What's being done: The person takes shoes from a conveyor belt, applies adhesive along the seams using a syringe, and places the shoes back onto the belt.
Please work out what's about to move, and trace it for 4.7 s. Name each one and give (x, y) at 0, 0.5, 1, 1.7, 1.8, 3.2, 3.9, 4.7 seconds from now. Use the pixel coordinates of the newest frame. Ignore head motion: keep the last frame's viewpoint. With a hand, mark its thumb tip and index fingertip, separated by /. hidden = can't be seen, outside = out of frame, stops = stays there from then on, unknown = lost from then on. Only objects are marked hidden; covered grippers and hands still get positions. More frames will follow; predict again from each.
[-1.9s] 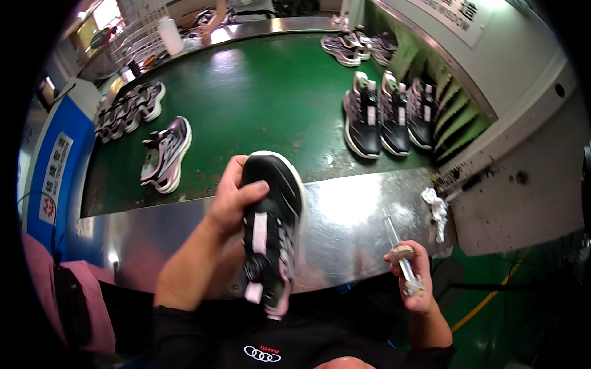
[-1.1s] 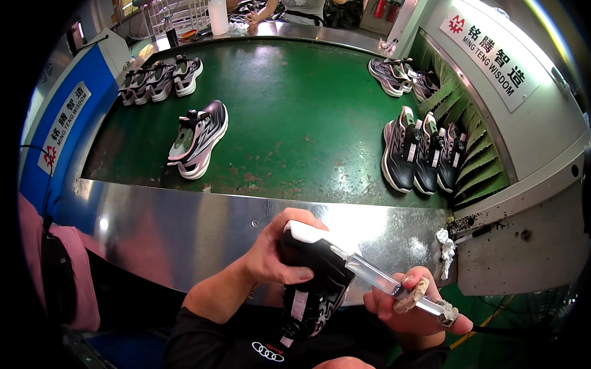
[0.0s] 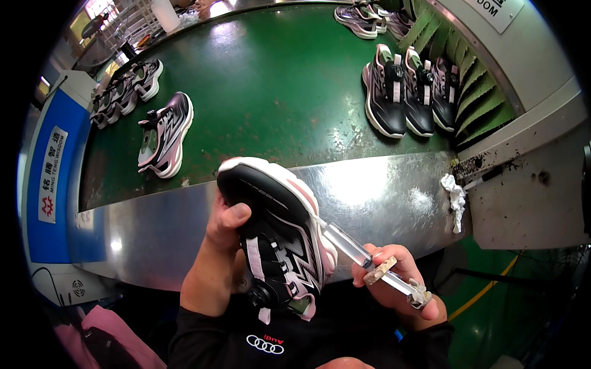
clear adhesive syringe: (368, 262) (358, 273) (354, 289) (355, 297) (355, 296) (337, 299) (376, 341) (399, 334)
black and pink sneaker: (279, 235) (274, 230) (270, 229) (258, 235) (257, 236) (256, 266) (283, 255) (315, 242)
left hand: (252, 218)/(280, 176) (236, 189)/(270, 161) (226, 174)/(259, 157) (212, 168)/(239, 163) (210, 168)/(237, 164) (223, 321)/(231, 285) (287, 320)/(309, 291) (349, 278)/(361, 263)
right hand: (440, 318)/(374, 255) (422, 325)/(360, 268) (414, 337)/(355, 286) (407, 346)/(356, 296) (407, 345)/(356, 295) (363, 362)/(336, 297) outside/(374, 345) outside/(398, 344)

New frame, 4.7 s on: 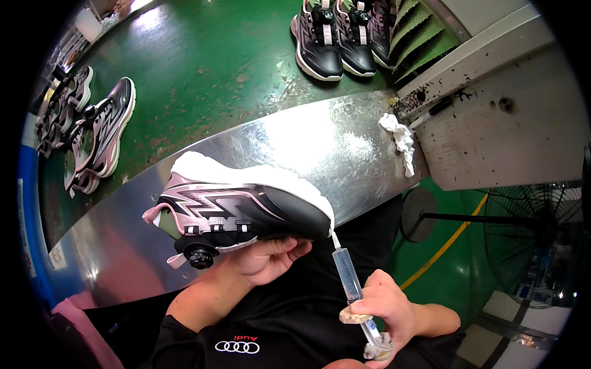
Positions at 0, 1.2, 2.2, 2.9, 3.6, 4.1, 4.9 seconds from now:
clear adhesive syringe: (355, 297) (363, 288) (358, 198) (368, 188) (352, 218) (302, 236) (292, 237)
black and pink sneaker: (242, 208) (232, 200) (208, 202) (204, 206) (188, 214) (182, 218) (175, 217)
left hand: (287, 240)/(297, 222) (284, 237)/(304, 216) (146, 159)/(163, 134) (145, 172)/(164, 142) (145, 195)/(154, 153) (149, 206)/(150, 155) (144, 207)/(148, 157)
right hand: outside/(351, 310) (327, 338)/(354, 308) (345, 253)/(357, 188) (360, 239)/(370, 175) (411, 288)/(353, 201) (423, 283)/(311, 225) (403, 285)/(293, 230)

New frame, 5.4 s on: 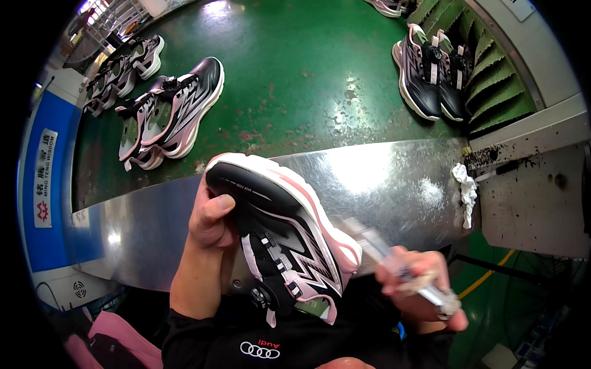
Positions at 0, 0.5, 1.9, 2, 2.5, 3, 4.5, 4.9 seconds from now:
clear adhesive syringe: (403, 271) (446, 219) (428, 215) (429, 218) (434, 226) (435, 242) (410, 281) (402, 269)
black and pink sneaker: (284, 235) (286, 233) (406, 77) stops
black and pink sneaker: (187, 107) (187, 107) (200, 101) (211, 99) (272, 195) (267, 191) (298, 276) (294, 258)
left hand: (229, 202)/(249, 159) (223, 180)/(245, 152) (199, 132)/(181, 114) (210, 118)/(185, 94) (260, 266)/(228, 212) (248, 129)/(244, 132) (297, 265)/(284, 196) (273, 243)/(266, 171)
right hand: (463, 329)/(407, 267) (439, 257)/(448, 205) (397, 250)/(429, 210) (397, 251)/(430, 211) (410, 262)/(433, 218) (415, 279)/(437, 228) (500, 322)/(427, 281) (482, 315)/(413, 264)

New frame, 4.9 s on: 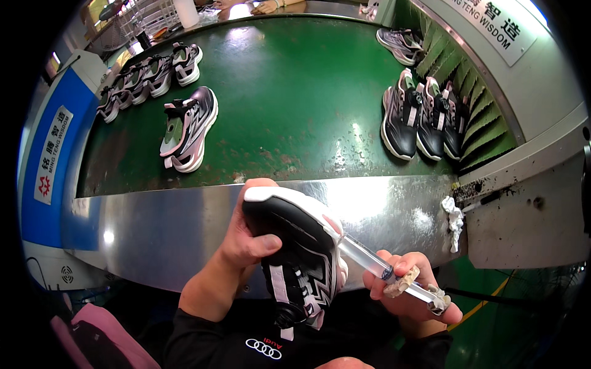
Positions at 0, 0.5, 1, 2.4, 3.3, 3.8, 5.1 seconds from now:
clear adhesive syringe: (387, 273) (372, 274) (367, 297) (351, 297) (346, 308) (361, 335) (393, 348)
black and pink sneaker: (297, 256) (297, 238) (287, 239) (238, 253) (263, 274) (275, 272) (327, 260)
left hand: (279, 247)/(278, 189) (270, 212)/(305, 186) (250, 190)/(276, 171) (183, 232)/(194, 221) (233, 326)/(240, 289) (269, 337)/(287, 303) (356, 300)/(365, 278)
right hand: (463, 315)/(396, 267) (439, 322)/(378, 271) (424, 344)/(369, 296) (384, 350)/(350, 297) (370, 366)/(344, 306) outside/(356, 337) outside/(389, 357)

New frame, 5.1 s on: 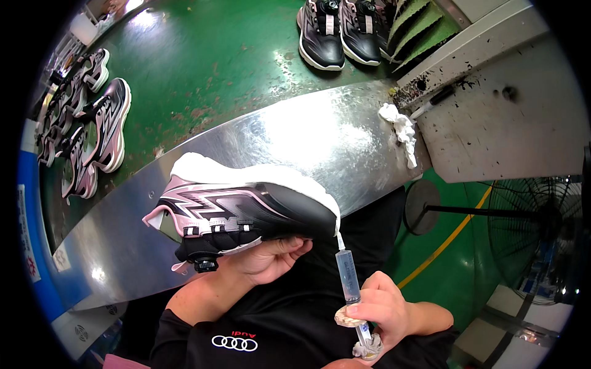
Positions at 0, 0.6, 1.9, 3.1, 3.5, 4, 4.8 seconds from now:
clear adhesive syringe: (353, 297) (341, 297) (377, 216) (380, 293) (411, 262) (372, 284) (439, 252)
black and pink sneaker: (245, 208) (241, 205) (245, 220) (247, 223) (242, 222) (236, 223) (237, 226)
left hand: (293, 245)/(296, 217) (294, 238)/(307, 219) (293, 253)/(292, 207) (289, 257)/(290, 214) (292, 256)/(289, 209) (292, 255)/(290, 209) (286, 258)/(287, 219)
right hand: (347, 361)/(344, 311) (328, 346)/(331, 307) (375, 273)/(381, 207) (426, 352)/(393, 298) (378, 343)/(415, 277) (339, 341)/(367, 310) (388, 341)/(444, 255)

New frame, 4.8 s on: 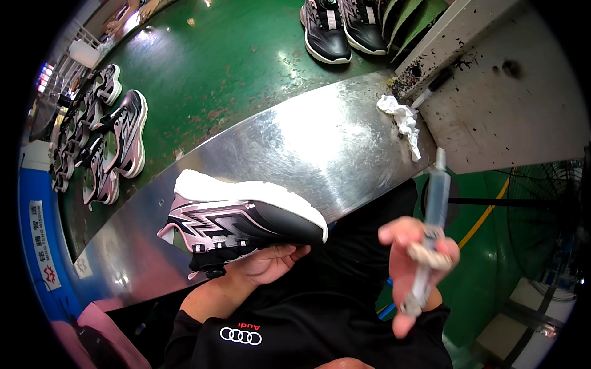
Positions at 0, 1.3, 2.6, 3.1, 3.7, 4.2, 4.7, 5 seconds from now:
clear adhesive syringe: (430, 240) (373, 181) (379, 192) (363, 186) (269, 223) (256, 222) (276, 212) (287, 208)
black and pink sneaker: (240, 220) (287, 37) stops
black and pink sneaker: (127, 135) (127, 135) (195, 183) (208, 195) (194, 230) (191, 232) (191, 218) (201, 208)
left hand: (289, 249)/(290, 212) (121, 183)/(106, 175) (162, 142)/(167, 142) (172, 166)/(172, 133) (210, 223)/(188, 172) (209, 224)/(187, 174) (187, 210)/(174, 161) (170, 192)/(175, 154)
right hand: (382, 330)/(433, 242) (364, 223)/(366, 172) (385, 243)/(378, 182) (441, 254)/(363, 158) (425, 277)/(262, 212) (405, 281)/(253, 211) (399, 269)/(280, 204) (407, 251)/(288, 199)

